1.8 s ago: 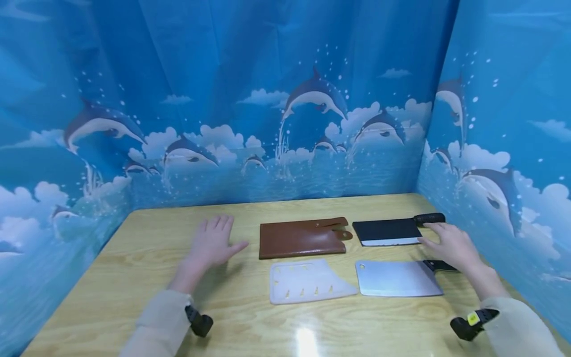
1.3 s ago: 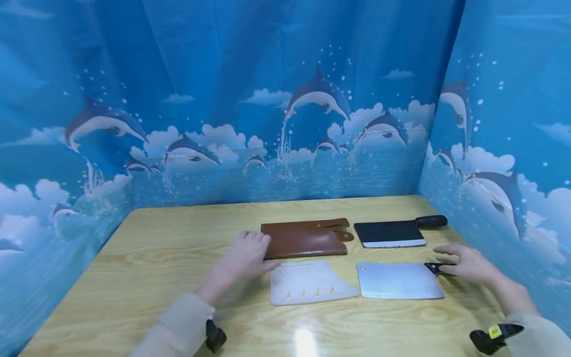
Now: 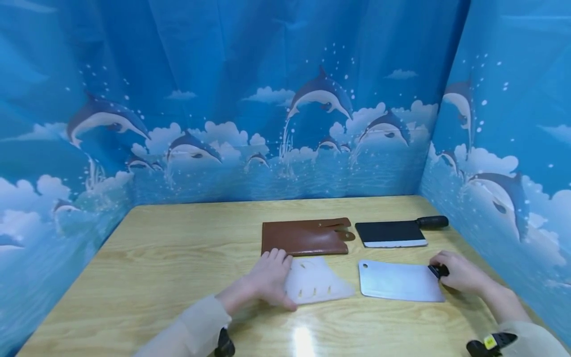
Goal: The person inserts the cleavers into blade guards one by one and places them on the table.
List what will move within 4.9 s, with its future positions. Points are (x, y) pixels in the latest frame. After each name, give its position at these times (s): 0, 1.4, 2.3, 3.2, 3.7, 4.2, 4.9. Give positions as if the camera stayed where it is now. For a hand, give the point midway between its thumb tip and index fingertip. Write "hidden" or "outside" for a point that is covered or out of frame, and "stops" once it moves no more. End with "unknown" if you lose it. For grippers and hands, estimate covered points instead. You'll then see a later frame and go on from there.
silver cleaver with black handle: (412, 280) (380, 261) (365, 253) (362, 251) (359, 253) (361, 256) (360, 265)
translucent white plastic blade guard: (309, 281) (290, 269) (288, 269) (287, 270) (285, 269) (285, 272) (282, 268)
left hand: (294, 281) (274, 268) (272, 268) (272, 268) (268, 267) (268, 271) (264, 267)
right hand: (436, 273) (407, 261) (393, 251) (390, 246) (387, 249) (388, 251) (387, 256)

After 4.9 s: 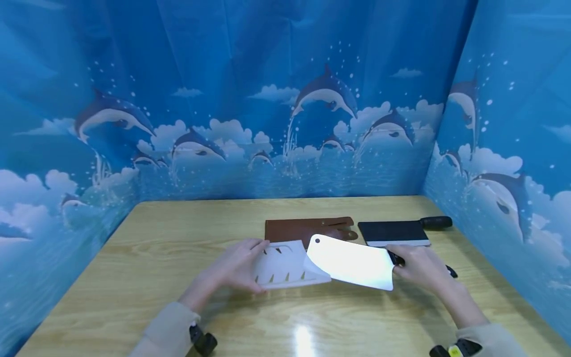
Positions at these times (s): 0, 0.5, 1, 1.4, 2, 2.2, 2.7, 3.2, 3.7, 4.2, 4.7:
silver cleaver with black handle: (362, 264) (364, 269) (367, 278) (367, 279) (356, 290) (359, 292) (359, 290) (342, 282) (331, 277) (317, 269) (316, 269)
translucent white plastic blade guard: (285, 266) (281, 269) (280, 275) (281, 275) (273, 280) (273, 283) (275, 283) (286, 281) (291, 277) (290, 272) (290, 270)
left hand: (267, 264) (265, 266) (265, 269) (265, 271) (264, 274) (264, 277) (266, 278) (273, 275) (279, 274) (280, 270) (280, 269)
right hand: (390, 256) (389, 259) (390, 262) (388, 263) (381, 280) (382, 280) (380, 278) (363, 273) (349, 267) (332, 260) (331, 259)

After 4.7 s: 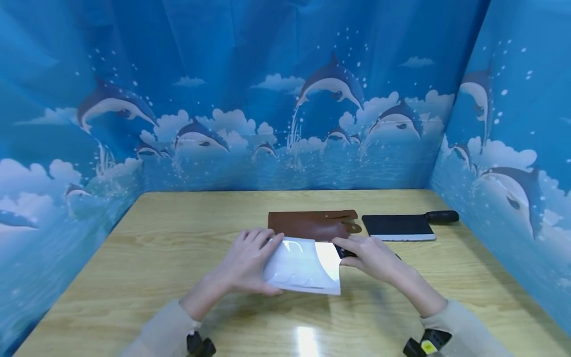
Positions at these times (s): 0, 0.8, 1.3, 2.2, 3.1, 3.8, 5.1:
silver cleaver with black handle: (319, 263) (343, 276) (355, 275) (352, 278) stops
translucent white plastic blade guard: (293, 264) (315, 278) (329, 277) (327, 281) stops
left hand: (283, 262) (302, 278) (318, 278) (319, 282) (288, 225) (294, 234) (293, 235)
right hand: (334, 253) (362, 264) (380, 265) (375, 268) (433, 216) (433, 222) (430, 225)

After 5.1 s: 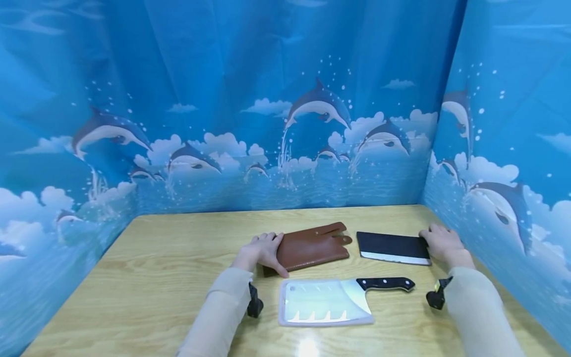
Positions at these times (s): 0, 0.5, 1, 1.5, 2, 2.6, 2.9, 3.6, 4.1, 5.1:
black-bladed cleaver: (401, 248) (405, 251) (409, 251) (402, 245) (385, 252) (375, 259) (370, 264) (364, 270) (368, 272) (359, 273)
brown leather sheath: (305, 249) (303, 249) (285, 246) (259, 243) (269, 260) (271, 268) (274, 267) (275, 267) (282, 270) (287, 270)
left hand: (285, 253) (283, 253) (264, 250) (238, 250) (244, 263) (243, 271) (244, 271) (246, 271) (251, 274) (260, 273)
right hand: (424, 240) (432, 250) (440, 249) (437, 244) (419, 247) (408, 251) (402, 254) (395, 259) (397, 259) (383, 261)

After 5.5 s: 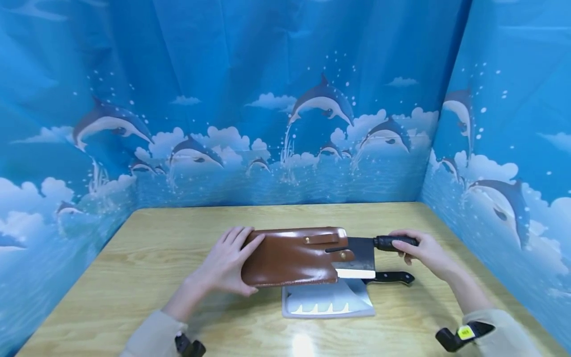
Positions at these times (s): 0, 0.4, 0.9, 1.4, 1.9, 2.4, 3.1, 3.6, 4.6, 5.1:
black-bladed cleaver: (360, 255) (364, 256) (363, 251) (372, 245) (373, 245) (374, 242) (373, 242) (370, 247) (383, 233) (391, 218)
brown leather sheath: (290, 257) (294, 260) (299, 259) (305, 260) (308, 260) (309, 263) (309, 263) (307, 265) (322, 251) (332, 237)
left hand: (260, 262) (262, 265) (268, 264) (274, 264) (277, 265) (277, 267) (278, 268) (275, 270) (292, 254) (302, 239)
right hand: (391, 240) (394, 238) (388, 238) (384, 238) (374, 239) (365, 236) (366, 235) (361, 242) (379, 230) (386, 216)

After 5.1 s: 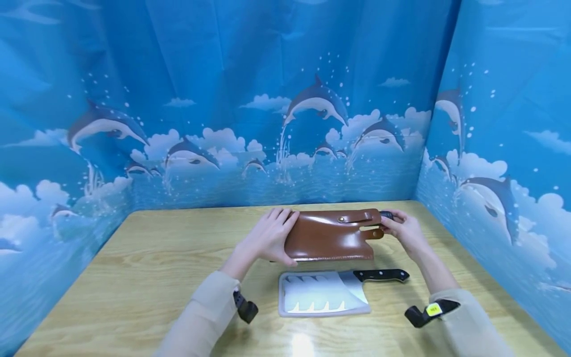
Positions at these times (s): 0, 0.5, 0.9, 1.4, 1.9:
black-bladed cleaver: (385, 216) (382, 210) (376, 217) (372, 225) (370, 230)
right hand: (381, 215) (377, 207) (375, 214) (371, 224) (371, 228)

